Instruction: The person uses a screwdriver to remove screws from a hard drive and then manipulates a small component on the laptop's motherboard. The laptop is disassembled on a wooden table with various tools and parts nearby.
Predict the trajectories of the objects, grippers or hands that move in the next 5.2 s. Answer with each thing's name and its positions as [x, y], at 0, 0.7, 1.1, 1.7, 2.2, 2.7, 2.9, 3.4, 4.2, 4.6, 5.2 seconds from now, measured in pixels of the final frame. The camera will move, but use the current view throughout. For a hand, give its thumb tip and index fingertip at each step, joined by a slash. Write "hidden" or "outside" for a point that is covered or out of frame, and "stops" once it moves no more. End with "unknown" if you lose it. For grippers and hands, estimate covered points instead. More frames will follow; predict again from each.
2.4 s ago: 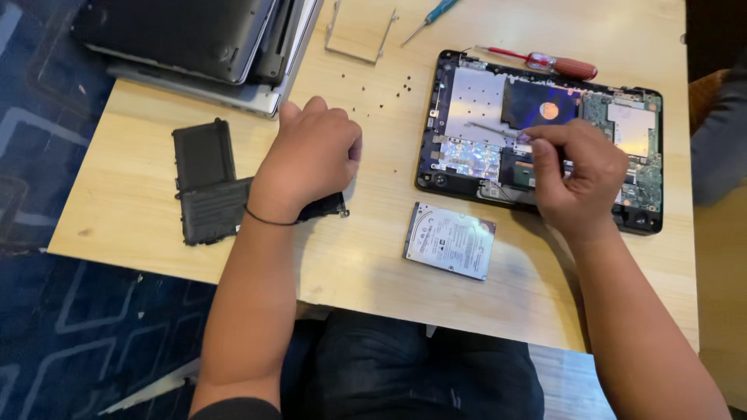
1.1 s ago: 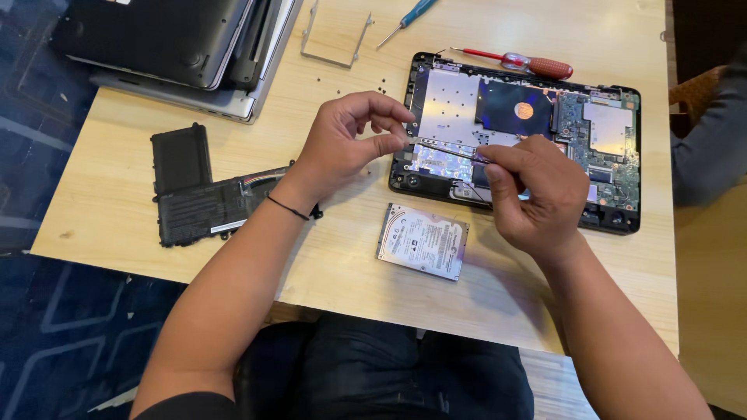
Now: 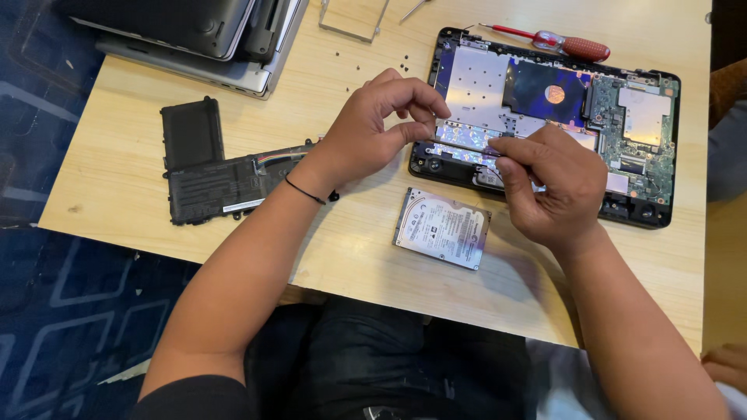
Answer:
purple-handled screwdriver: [486, 152] [546, 116] [550, 112] [549, 113] [548, 114] [545, 112] [547, 111] [540, 114] stops
left hand: [429, 127]/[444, 116] [444, 236]/[444, 233] [446, 251]/[440, 255] [431, 251]/[442, 262] [419, 256]/[426, 277] [422, 265]/[424, 275] [428, 261]/[430, 270] [425, 244]/[431, 247] [405, 242]/[428, 264] [429, 249]/[444, 258] [440, 248]/[446, 266]
right hand: [503, 157]/[494, 146] [563, 110]/[551, 116] [566, 108]/[554, 114] [564, 109]/[553, 114] [563, 111]/[554, 114] [562, 110]/[549, 115] [565, 111]/[551, 114] [561, 112]/[544, 109] [551, 112]/[539, 117] stops

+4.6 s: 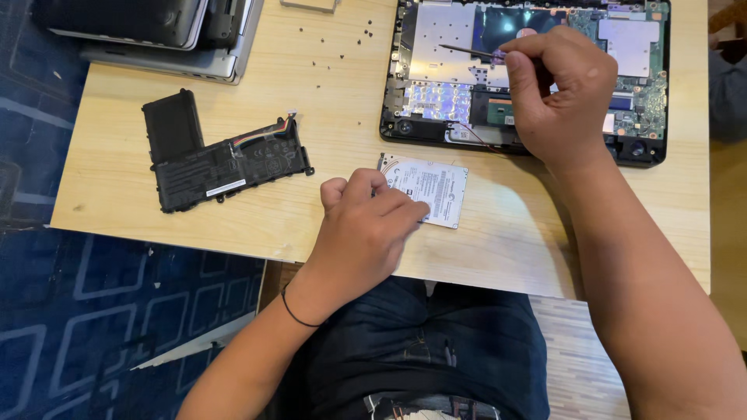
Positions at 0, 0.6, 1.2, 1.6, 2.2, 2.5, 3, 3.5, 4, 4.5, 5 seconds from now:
silver hard drive with white label: [423, 190] [423, 193] [419, 192] [417, 188] [419, 189] [417, 189] [415, 187] [412, 188] [409, 183] stops
left hand: [404, 211]/[419, 217] [413, 207]/[421, 225] [401, 202]/[411, 227] [408, 210]/[422, 215] [402, 200]/[407, 225] [386, 204]/[402, 229] [394, 216]/[403, 221] [391, 212]/[399, 230] [402, 216]/[413, 219] [400, 222]/[412, 220] [409, 227]/[408, 224]

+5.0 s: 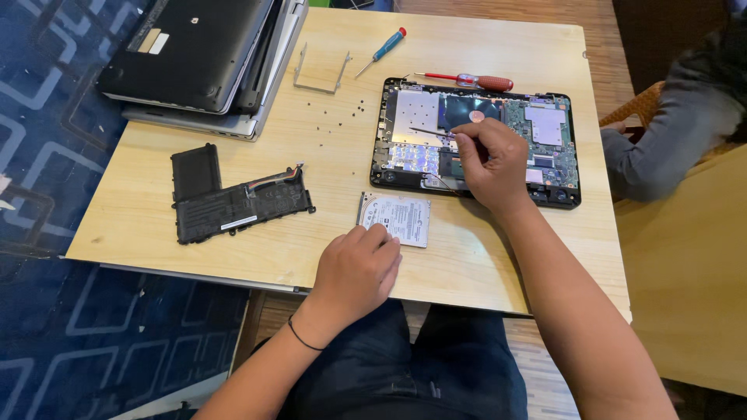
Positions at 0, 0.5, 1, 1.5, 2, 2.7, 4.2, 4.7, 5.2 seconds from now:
purple-handled screwdriver: [451, 135] [462, 166] [452, 176] [459, 196] [449, 214] [435, 228] [408, 238] [413, 239] [409, 229]
left hand: [395, 255]/[394, 253] [392, 256]/[397, 250] [388, 255]/[399, 245] [385, 257]/[396, 246] [382, 256]/[395, 247] [376, 248]/[389, 241] [376, 246]/[383, 248] [401, 243]/[409, 225] [415, 240]/[405, 232]
right hand: [460, 131]/[453, 133] [465, 159]/[469, 155] [457, 163]/[466, 152] [466, 185]/[477, 167] [453, 204]/[459, 186] [445, 222]/[455, 205] [414, 235]/[407, 246] [413, 238]/[429, 242] [427, 232]/[416, 228]

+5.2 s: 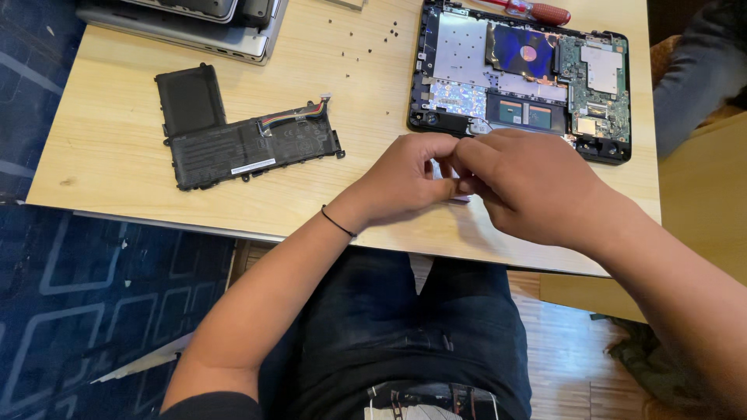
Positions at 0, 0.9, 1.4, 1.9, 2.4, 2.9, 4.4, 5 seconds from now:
purple-handled screwdriver: [462, 178] [471, 182] [471, 180] [465, 189] [468, 184] [467, 185] [482, 195] [523, 170]
left hand: [469, 192]/[459, 182] [477, 191]/[474, 182] [471, 189]/[461, 186] [466, 192]/[475, 179] [474, 193]/[466, 181] [434, 200]/[452, 170] [437, 209]/[453, 173] [440, 235]/[450, 202]
right hand: [483, 184]/[471, 178] [479, 192]/[472, 173] [468, 200]/[478, 175] [496, 192]/[460, 166] [467, 188]/[473, 170] [481, 189]/[489, 182] [489, 190]/[485, 199] [528, 168]/[525, 162]

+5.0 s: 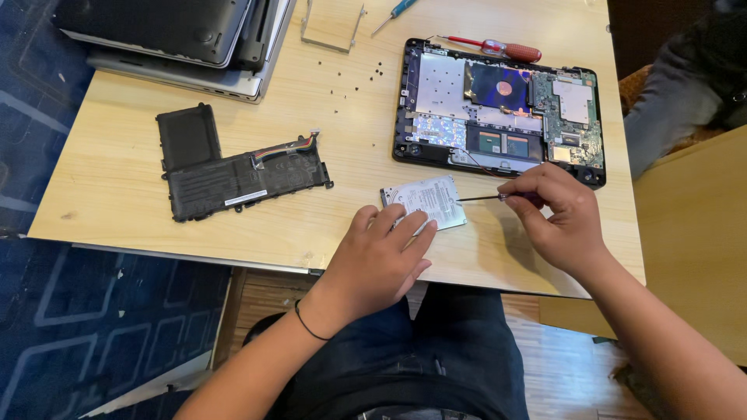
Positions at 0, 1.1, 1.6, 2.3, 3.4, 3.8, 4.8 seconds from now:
purple-handled screwdriver: [502, 197] [507, 204] [502, 203] [495, 220] [475, 230] [472, 230] [464, 224]
left hand: [425, 261]/[433, 229] [426, 252]/[432, 230] [422, 253]/[436, 227] [418, 226]/[427, 217] [409, 233]/[428, 220] stops
right hand: [507, 196]/[503, 190] [512, 201]/[509, 196] [508, 201]/[504, 197] [508, 217]/[497, 218] [483, 233]/[478, 231] [482, 232]/[475, 229] [488, 227]/[468, 226]

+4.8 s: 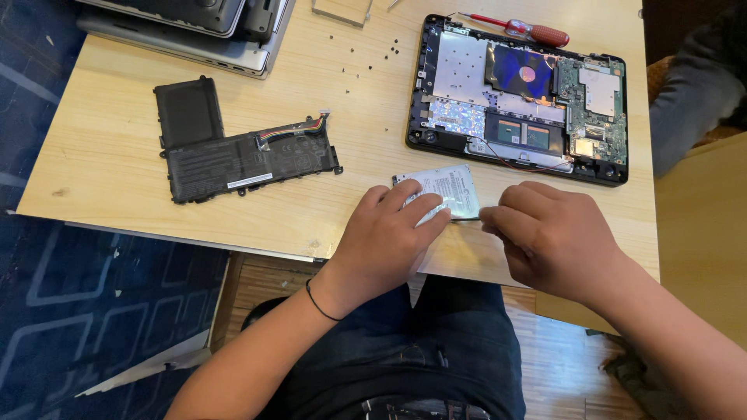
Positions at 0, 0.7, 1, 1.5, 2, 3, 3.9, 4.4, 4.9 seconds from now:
left hand: [426, 225]/[443, 215] [426, 225]/[445, 212] [429, 225]/[445, 212] [425, 227]/[444, 215] [428, 228]/[447, 213] [471, 228]/[477, 200] [488, 232]/[490, 211] [484, 229]/[474, 210] [463, 208]/[489, 207]
right hand: [508, 223]/[486, 220] [486, 230]/[484, 207] [477, 200]/[505, 211] [461, 214]/[497, 212] [487, 210]/[490, 190] [486, 213]/[499, 208] [501, 219]/[495, 207] [486, 216]/[491, 199] [507, 216]/[511, 209]

